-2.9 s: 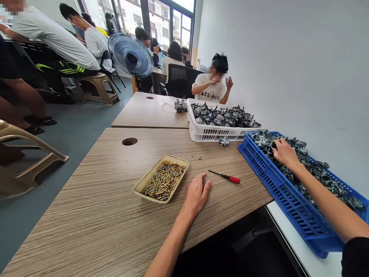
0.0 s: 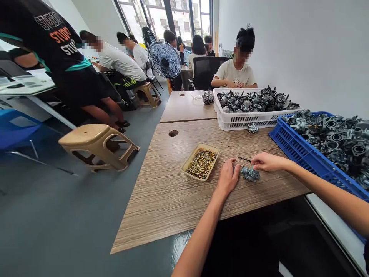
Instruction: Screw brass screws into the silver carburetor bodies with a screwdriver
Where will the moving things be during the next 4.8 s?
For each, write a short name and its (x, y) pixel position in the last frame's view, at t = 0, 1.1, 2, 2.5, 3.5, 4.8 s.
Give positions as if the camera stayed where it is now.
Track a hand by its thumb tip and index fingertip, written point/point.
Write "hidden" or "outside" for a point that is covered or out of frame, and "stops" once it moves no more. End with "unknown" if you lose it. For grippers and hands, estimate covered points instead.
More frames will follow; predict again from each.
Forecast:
silver carburetor body: (250, 175) (237, 172) (236, 166) (232, 165) stops
red-handled screwdriver: (249, 161) hidden (259, 163) (258, 156) (263, 154) (263, 153)
left hand: (239, 164)/(237, 160) (245, 177)/(237, 160) (241, 171)/(234, 157) (198, 163)/(201, 162) (198, 165)/(198, 167) (230, 166)/(229, 165)
right hand: (253, 168)/(257, 170) (237, 162)/(240, 162) (259, 170)/(259, 167) (256, 161)/(254, 159) stops

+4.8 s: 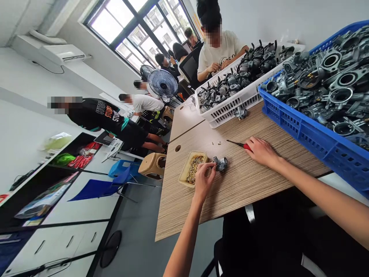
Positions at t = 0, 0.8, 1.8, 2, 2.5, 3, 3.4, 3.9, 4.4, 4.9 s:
red-handled screwdriver: (242, 145) (238, 138) (233, 152) (232, 154) (231, 154) (227, 157) (226, 161) (230, 162) stops
left hand: (214, 167)/(216, 166) (226, 163)/(226, 163) (226, 163)/(226, 162) (226, 163)/(226, 163) (226, 163)/(226, 163) (227, 163)/(218, 155) (229, 163)/(222, 157) stops
right hand: (246, 149)/(248, 147) (243, 137)/(245, 139) (239, 148)/(235, 151) (239, 149)/(234, 153) (240, 148)/(234, 153) (235, 156)/(230, 157) (230, 159)/(232, 161) (234, 162)/(239, 161) (235, 160)/(240, 158) (237, 161)/(239, 158)

